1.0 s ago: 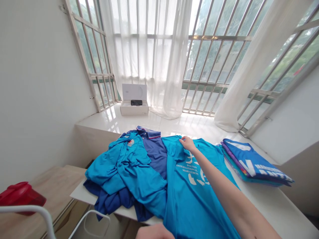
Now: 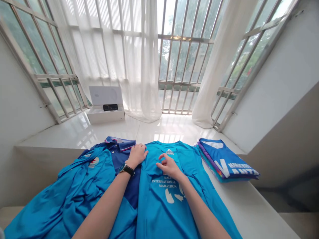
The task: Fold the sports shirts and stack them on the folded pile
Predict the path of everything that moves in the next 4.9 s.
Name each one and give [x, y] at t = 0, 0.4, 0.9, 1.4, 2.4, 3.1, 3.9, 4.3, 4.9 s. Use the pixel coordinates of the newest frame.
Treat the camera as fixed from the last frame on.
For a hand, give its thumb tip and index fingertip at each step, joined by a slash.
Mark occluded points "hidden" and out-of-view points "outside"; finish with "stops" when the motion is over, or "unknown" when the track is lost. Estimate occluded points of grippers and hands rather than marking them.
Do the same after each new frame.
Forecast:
turquoise marathon shirt with white lettering: [173, 199] [174, 201] [174, 202] [173, 202] [173, 202] [176, 203] [179, 203] [180, 207] [181, 207]
left hand: [147, 149]/[146, 147] [145, 145]/[144, 147] [148, 145]/[150, 145] [156, 154]/[155, 152] [155, 161]/[154, 158] [154, 159]/[153, 155] [152, 196]/[150, 190] [143, 197]/[146, 192] [152, 191]/[149, 197]
right hand: [156, 163]/[159, 160] [157, 161]/[161, 162] [159, 163]/[160, 164] [162, 164]/[160, 163] [159, 162]/[159, 162] [154, 169]/[156, 172] outside outside outside

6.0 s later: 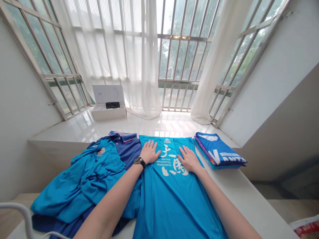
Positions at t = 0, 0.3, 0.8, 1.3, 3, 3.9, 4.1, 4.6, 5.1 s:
turquoise marathon shirt with white lettering: [174, 183] [176, 183] [176, 185] [178, 188] [184, 220] [177, 181] stops
left hand: [161, 151]/[157, 143] [162, 149]/[158, 142] outside outside outside [150, 169]/[149, 167] [149, 167]/[147, 166] [150, 164]/[148, 165] [151, 165]/[150, 164]
right hand: [178, 156]/[180, 148] [187, 153]/[187, 147] outside outside outside [202, 173]/[204, 174] [201, 172]/[203, 173] [203, 169]/[202, 165] [202, 170]/[203, 173]

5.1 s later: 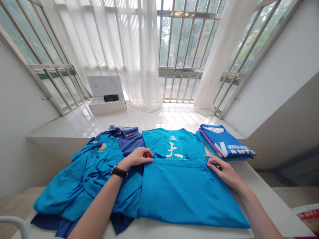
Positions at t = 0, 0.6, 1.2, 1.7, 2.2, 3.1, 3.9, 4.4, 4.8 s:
turquoise marathon shirt with white lettering: [180, 173] [180, 171] [180, 173] [180, 171] [186, 169] [178, 206] [172, 172] [170, 172] [169, 171]
left hand: [154, 161]/[153, 158] [154, 158]/[152, 158] [147, 216]/[163, 204] [150, 198]/[157, 191] [162, 165]/[164, 162] [121, 200]/[124, 201] [146, 141]/[143, 147] [146, 141]/[142, 147] [144, 145]/[142, 145]
right hand: [208, 164]/[208, 167] [206, 161]/[207, 163] [222, 223]/[215, 202] [228, 213]/[216, 200] [225, 210]/[214, 195] unknown

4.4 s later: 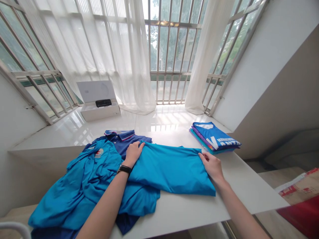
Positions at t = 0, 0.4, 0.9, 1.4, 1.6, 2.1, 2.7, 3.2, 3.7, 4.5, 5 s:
turquoise marathon shirt with white lettering: [169, 169] [168, 168] [168, 160] [180, 157] [180, 157] [179, 158] stops
left hand: [144, 143]/[140, 149] [142, 146]/[140, 147] [145, 154]/[145, 149] [171, 176]/[171, 176] [169, 166]/[167, 169] [164, 164]/[163, 165] [163, 160]/[157, 163] [163, 156]/[158, 163] [166, 160]/[157, 167] [167, 160]/[167, 157] [165, 163]/[165, 163]
right hand: [200, 153]/[200, 156] [174, 182]/[175, 173] [177, 159]/[177, 155] [174, 145]/[176, 143] [174, 147]/[177, 140] [173, 151]/[176, 142] unknown

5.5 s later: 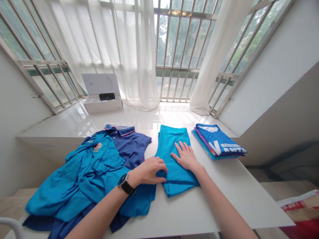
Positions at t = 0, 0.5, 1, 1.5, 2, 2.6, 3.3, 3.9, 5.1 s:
turquoise marathon shirt with white lettering: [177, 159] [176, 159] [177, 158] [175, 157] [176, 156] [176, 154] [174, 154] [174, 155] [173, 152]
left hand: [164, 179]/[167, 173] [159, 174]/[163, 173] [169, 175]/[164, 170] [167, 191]/[167, 190] [169, 182]/[172, 182] [168, 169]/[165, 170] [158, 155]/[157, 153] [156, 163]/[154, 161] [155, 160]/[155, 157]
right hand: [171, 153]/[175, 143] [171, 154]/[172, 146] [167, 159]/[173, 164] [167, 158]/[175, 163] [174, 151]/[179, 156] [174, 151]/[178, 156] [162, 174]/[159, 172] [163, 174]/[164, 171] [162, 180]/[163, 169]

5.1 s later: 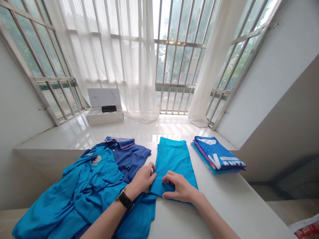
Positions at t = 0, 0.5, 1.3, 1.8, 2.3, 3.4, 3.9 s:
turquoise marathon shirt with white lettering: [173, 166] [175, 166] [173, 168] [176, 180] [180, 179] [178, 186] [175, 174]
left hand: [155, 174]/[155, 171] [161, 190]/[162, 189] [149, 169]/[152, 172] [158, 176]/[156, 165] [160, 192]/[160, 183] [161, 180]/[162, 167] [173, 205]/[172, 194]
right hand: [162, 198]/[163, 185] [165, 197]/[167, 185] [182, 167]/[187, 175] [179, 189]/[181, 192] [189, 169]/[191, 170] [174, 182]/[172, 169] unknown

